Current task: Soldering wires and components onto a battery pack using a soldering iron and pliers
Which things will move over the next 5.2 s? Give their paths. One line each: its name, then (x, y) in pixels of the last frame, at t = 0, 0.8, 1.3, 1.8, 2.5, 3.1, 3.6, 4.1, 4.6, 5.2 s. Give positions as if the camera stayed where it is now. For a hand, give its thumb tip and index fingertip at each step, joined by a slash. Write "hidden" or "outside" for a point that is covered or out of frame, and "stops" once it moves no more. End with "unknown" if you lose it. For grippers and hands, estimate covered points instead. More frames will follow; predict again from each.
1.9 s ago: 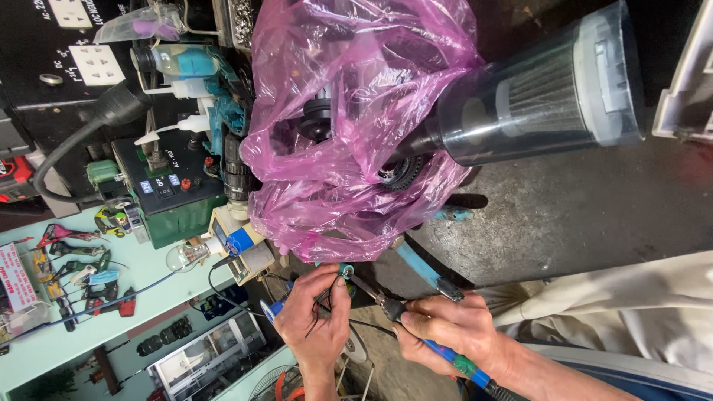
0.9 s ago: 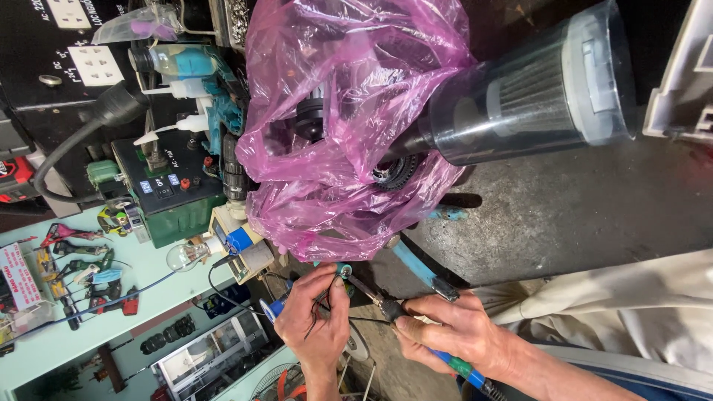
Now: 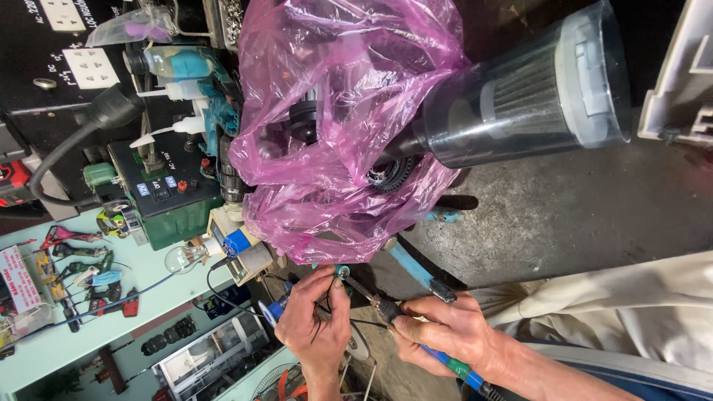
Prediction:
right hand: (400, 323)/(403, 323) (402, 324)/(404, 323) (402, 326)/(403, 323) (403, 324)/(405, 322) (406, 327)/(403, 321) (404, 330)/(402, 328) (425, 317)/(405, 322) (415, 329)/(405, 324) (403, 327)/(401, 322) (404, 329)/(403, 322)

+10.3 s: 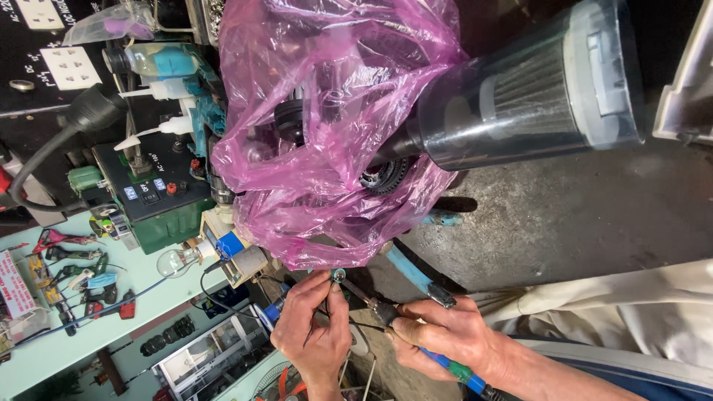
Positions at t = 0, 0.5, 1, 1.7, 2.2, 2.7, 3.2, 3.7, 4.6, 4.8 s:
blue-handled soldering iron: (422, 348) (423, 348) (423, 348) (422, 348) (422, 347) (423, 347) (422, 348) (425, 349) (427, 319) (431, 316)
right hand: (403, 330)/(400, 325) (401, 330)/(402, 325) (405, 334)/(401, 324) (399, 331)/(401, 325) (402, 330)/(401, 325) (400, 330)/(400, 326) (401, 329)/(400, 326) (393, 335)/(404, 327) (419, 319)/(428, 317) (429, 315)/(426, 305)

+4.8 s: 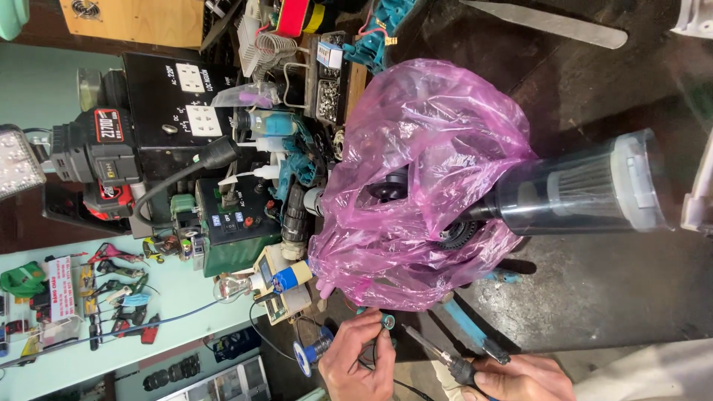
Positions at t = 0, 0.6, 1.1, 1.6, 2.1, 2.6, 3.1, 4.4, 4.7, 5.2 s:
blue-handled soldering iron: (474, 379) (494, 396) outside (490, 394) (494, 388) (495, 386) outside outside outside outside
teal battery pack with wires: (378, 323) (377, 324) (374, 321) (365, 331) (363, 331) (360, 327) (360, 333) (371, 323) (375, 320) (385, 323)
left hand: (383, 329)/(383, 327) (380, 334)/(380, 313) (376, 320)/(374, 305) (357, 338)/(338, 321) (359, 340)/(335, 331) (356, 333)/(333, 325) (355, 343)/(324, 334) (381, 334)/(374, 331) (383, 331)/(383, 329) (384, 333)/(384, 324)
right hand: (471, 377)/(469, 367) (463, 394)/(478, 376) (457, 397)/(474, 381) (460, 385)/(475, 373) (466, 380)/(481, 368) (471, 382)/(484, 367) outside/(468, 388) outside outside outside

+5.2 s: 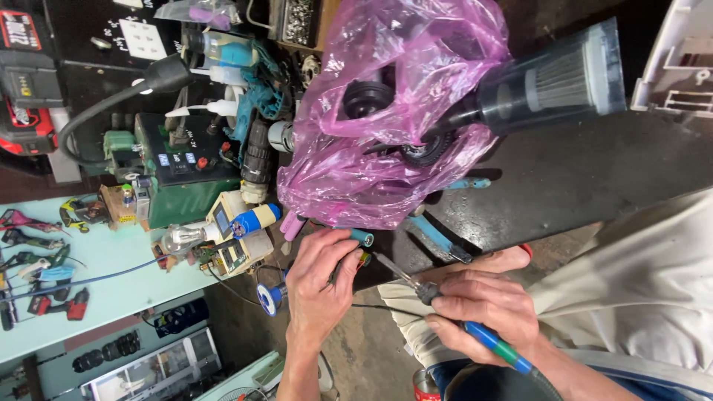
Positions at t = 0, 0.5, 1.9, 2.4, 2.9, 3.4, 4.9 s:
blue-handled soldering iron: (457, 319) (455, 298) (443, 297) stops
right hand: (430, 322)/(441, 301) (424, 287)/(443, 281) (412, 288)/(428, 279) stops

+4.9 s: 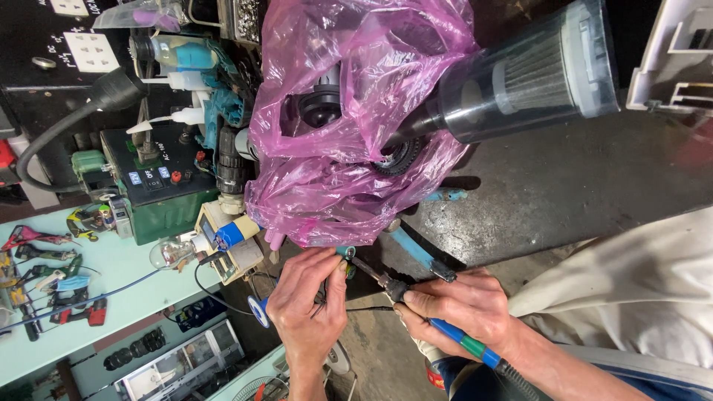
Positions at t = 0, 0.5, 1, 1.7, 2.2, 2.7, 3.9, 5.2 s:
blue-handled soldering iron: (429, 319) (428, 318) (428, 318) (428, 318) (428, 318) (428, 318) (428, 317) (442, 307)
right hand: (396, 304)/(413, 299) (395, 304)/(411, 298) (397, 303)/(412, 296) (397, 303)/(412, 296) (397, 303)/(411, 297) (397, 303)/(414, 298) (398, 302)/(414, 298) (424, 307)/(443, 299)

